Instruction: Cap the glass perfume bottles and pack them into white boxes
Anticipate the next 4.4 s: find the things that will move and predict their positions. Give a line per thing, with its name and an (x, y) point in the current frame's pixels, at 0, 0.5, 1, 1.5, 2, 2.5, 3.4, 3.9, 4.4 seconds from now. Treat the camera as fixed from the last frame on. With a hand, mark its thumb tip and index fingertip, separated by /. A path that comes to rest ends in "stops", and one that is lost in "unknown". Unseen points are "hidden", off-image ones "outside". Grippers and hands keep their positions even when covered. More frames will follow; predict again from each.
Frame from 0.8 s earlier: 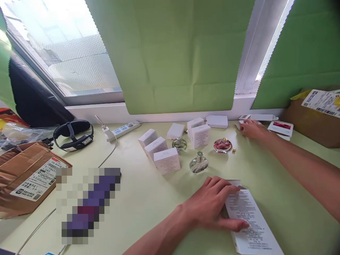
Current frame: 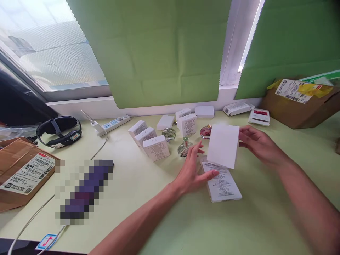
white perfume box with printed text: (222, 182) (222, 182) (221, 181) (213, 162) (213, 164) (213, 163) (213, 163) (209, 163) (209, 162)
plain white cardboard box insert: (224, 146) (219, 155) (227, 137) (243, 122) (207, 138) (203, 133) (205, 137) (205, 141) (200, 140)
left hand: (217, 175)/(202, 142) (210, 164)/(210, 147) (215, 174)/(210, 166) (209, 164)/(206, 159) (207, 164)/(198, 155) (210, 167)/(197, 151) (210, 165)/(198, 150) (209, 162)/(196, 147) (201, 155)/(196, 147)

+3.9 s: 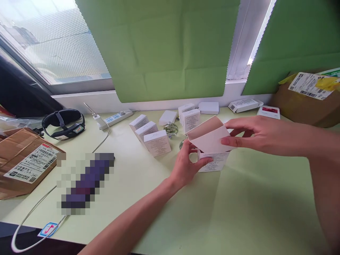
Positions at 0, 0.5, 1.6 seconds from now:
left hand: (213, 160)/(200, 143) (205, 152)/(200, 143) (204, 153)/(199, 138)
right hand: (227, 141)/(219, 132) (217, 139)/(224, 141) (225, 130)/(219, 127)

